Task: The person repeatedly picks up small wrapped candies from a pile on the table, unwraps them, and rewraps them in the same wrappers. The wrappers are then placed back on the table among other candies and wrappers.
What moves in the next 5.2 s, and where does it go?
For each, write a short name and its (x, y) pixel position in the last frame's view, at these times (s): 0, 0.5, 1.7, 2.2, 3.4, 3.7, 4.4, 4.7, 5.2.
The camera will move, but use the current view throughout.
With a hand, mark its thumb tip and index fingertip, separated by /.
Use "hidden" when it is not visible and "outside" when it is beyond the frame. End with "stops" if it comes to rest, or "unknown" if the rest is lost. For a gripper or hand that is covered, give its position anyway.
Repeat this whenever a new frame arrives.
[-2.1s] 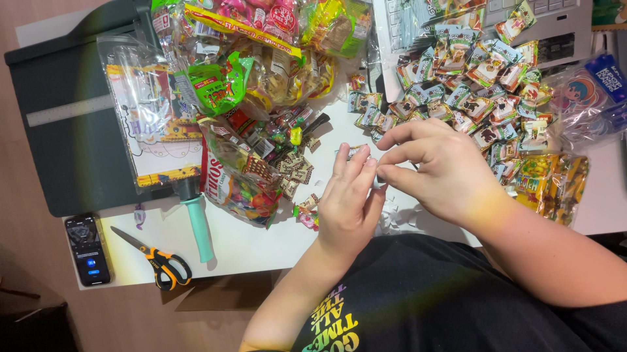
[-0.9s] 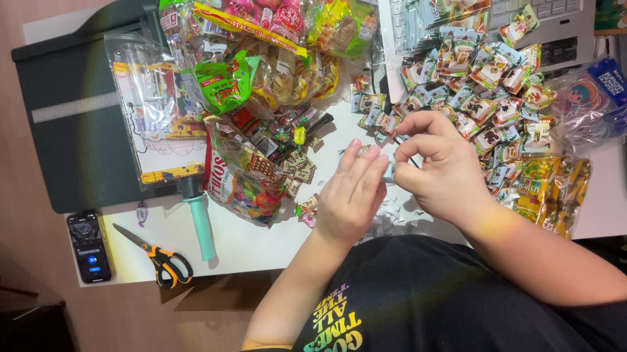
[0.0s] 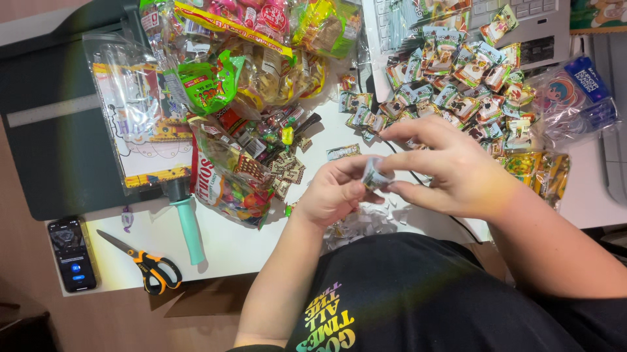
small printed paper pouch: (375, 174) (376, 190) (361, 143) (363, 150) (360, 162) (362, 181) (366, 149) (380, 118) (385, 107)
left hand: (366, 187)/(382, 160) (366, 184)/(388, 175) (352, 147)/(355, 125) (350, 155)/(355, 128) (358, 143)/(359, 146) (351, 176)/(352, 177) (359, 137)/(353, 137) (341, 125)/(334, 126) (354, 179)/(333, 155)
right hand: (390, 181)/(378, 165) (380, 211)/(384, 194) (359, 152)/(358, 140) (366, 159)/(380, 103) (361, 146)/(358, 151) (365, 178)/(364, 178) (371, 165)/(374, 133) (382, 132)/(386, 116) (388, 121)/(394, 102)

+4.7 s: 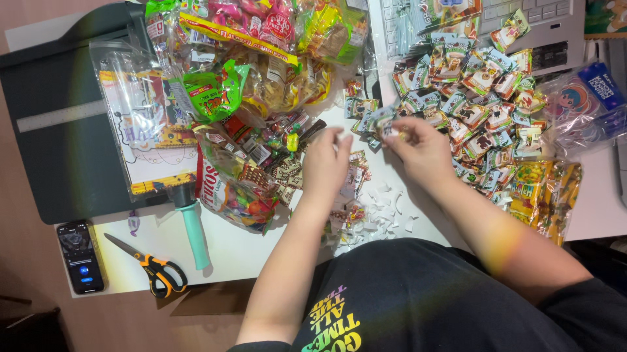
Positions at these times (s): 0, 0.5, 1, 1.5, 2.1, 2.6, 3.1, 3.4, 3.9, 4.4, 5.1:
small printed paper pouch: (387, 128) (392, 116) stops
small printed paper pouch: (358, 164) (353, 173) (354, 186) (348, 175) (310, 160) (323, 159) (351, 195) (370, 209) (373, 207) (380, 209) (384, 182)
brown wrapped candy: hidden hidden hidden hidden hidden hidden (367, 176) (394, 179) (381, 201) hidden hidden
left hand: (348, 134)/(341, 134) (360, 186)/(339, 161) (346, 159)/(362, 169) (369, 183)/(349, 144) (302, 162)/(303, 131) (330, 174)/(327, 135) (350, 220)/(362, 185) (359, 226)/(378, 199) (357, 220)/(387, 201) (362, 209)/(387, 208) (388, 198)/(389, 163)
right hand: (390, 140)/(394, 124) (396, 129)/(402, 110) (366, 188)/(351, 167) (363, 190)/(372, 148) (351, 180)/(346, 157) (301, 200)/(301, 197) (374, 174)/(370, 167) (411, 173)/(412, 161) (390, 205)/(384, 196) (399, 229)/(389, 210) (400, 186)/(396, 185)

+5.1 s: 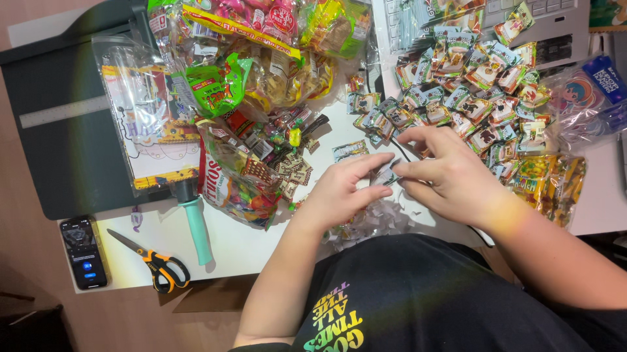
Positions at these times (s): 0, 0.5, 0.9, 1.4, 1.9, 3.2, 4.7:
small printed paper pouch: (386, 174) (388, 164) (388, 170) (397, 177) (397, 173) (381, 202) (395, 210)
left hand: (390, 192)/(391, 156) (387, 175)/(376, 148) (375, 177)/(380, 162) (392, 177)/(392, 165) (391, 173)/(393, 160) (364, 218)/(392, 192) (382, 213)/(406, 175)
right hand: (402, 179)/(398, 178) (400, 177)/(391, 163) (393, 170)/(397, 167) (396, 165)/(400, 165) (399, 164)/(398, 161) (407, 220)/(391, 208) (400, 228)/(422, 211)

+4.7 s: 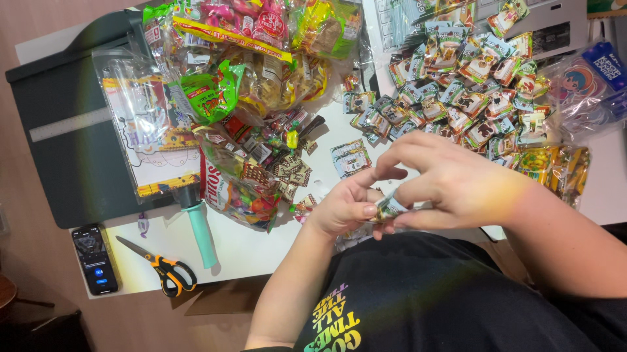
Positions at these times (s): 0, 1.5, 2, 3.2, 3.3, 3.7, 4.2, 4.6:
small printed paper pouch: (389, 208) (382, 202) (381, 185) (378, 161) (377, 161) (374, 164) (381, 144) (452, 101)
left hand: (376, 212)/(401, 173) (372, 211)/(390, 183) (373, 175)/(375, 175) (365, 158)/(363, 158) (360, 158)/(361, 159) (364, 146)/(364, 158) (362, 142)/(353, 153) (291, 48)/(275, 31)
right hand: (392, 226)/(414, 208) (392, 208)/(399, 159) (390, 172)/(381, 152) (376, 166)/(376, 151) (377, 166)/(374, 148) (373, 167)/(370, 152) (386, 151)/(393, 134) (454, 98)/(459, 99)

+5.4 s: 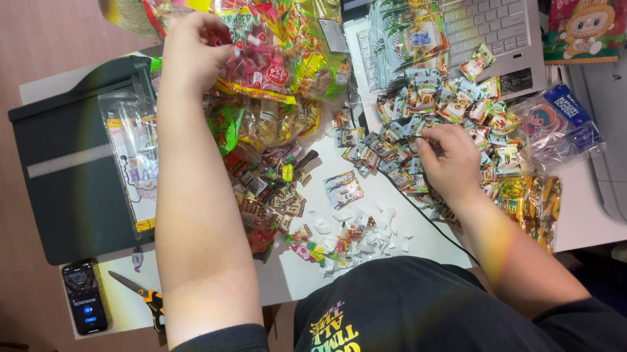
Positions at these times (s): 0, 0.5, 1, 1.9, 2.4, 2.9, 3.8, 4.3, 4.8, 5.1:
small printed paper pouch: (343, 190) (343, 190) (343, 190) (343, 190) (343, 190) (359, 197) (323, 170) (331, 177) (335, 180) (338, 179)
pink strawberry candy bag: (247, 51) (257, 50) (247, 61) (242, 69) stops
pink wrapped candy: hidden hidden hidden hidden hidden (394, 167) (382, 179) (360, 207) (364, 211) (365, 211)
left hand: (229, 50)/(226, 31) (241, 51)/(223, 21) (172, 29)/(161, 8) (321, 188)/(318, 183) (317, 189)/(311, 178) (349, 205)/(355, 183) (313, 174)/(333, 171) (321, 172)/(341, 167) (334, 178)/(345, 168) (343, 183)/(344, 168)
right hand: (421, 140)/(424, 135) (398, 148)/(401, 149) (394, 152)/(395, 151) (351, 202)/(350, 184) (348, 200)/(349, 182) (396, 174)/(400, 159) (379, 189)/(383, 172) (365, 210)/(350, 186) (364, 214)/(348, 195) (371, 214)/(354, 188)

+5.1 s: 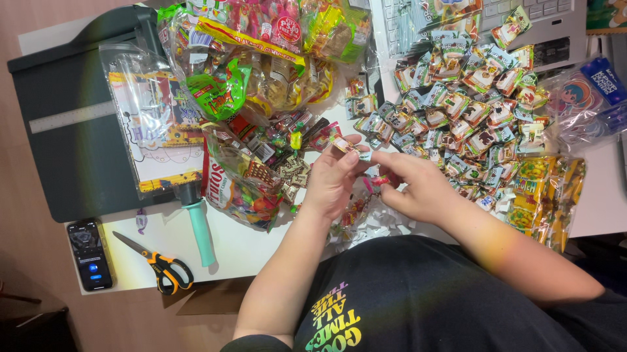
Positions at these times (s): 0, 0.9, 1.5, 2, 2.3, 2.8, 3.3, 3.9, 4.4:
small printed paper pouch: (351, 149) (367, 154) (365, 157) (335, 147) (345, 147) (361, 151) (371, 155) (389, 184) (387, 170)
pink wrapped candy: (377, 183) hidden hidden (382, 180) (386, 159) hidden hidden hidden hidden
left hand: (355, 153)/(357, 138) (372, 163)/(379, 143) (368, 160)/(374, 138) (312, 138)/(345, 134) (319, 137)/(353, 134) (339, 145)/(367, 141) (350, 148)/(369, 135) (393, 216)/(396, 164) (390, 192)/(383, 174)
right hand: (383, 187)/(367, 158) (379, 196)/(387, 182) (379, 197)/(387, 187) (391, 187)/(370, 155) (395, 168)/(393, 160) (382, 161)/(377, 157) (384, 171)/(380, 170) (408, 189)/(403, 195) (407, 182)/(396, 174)

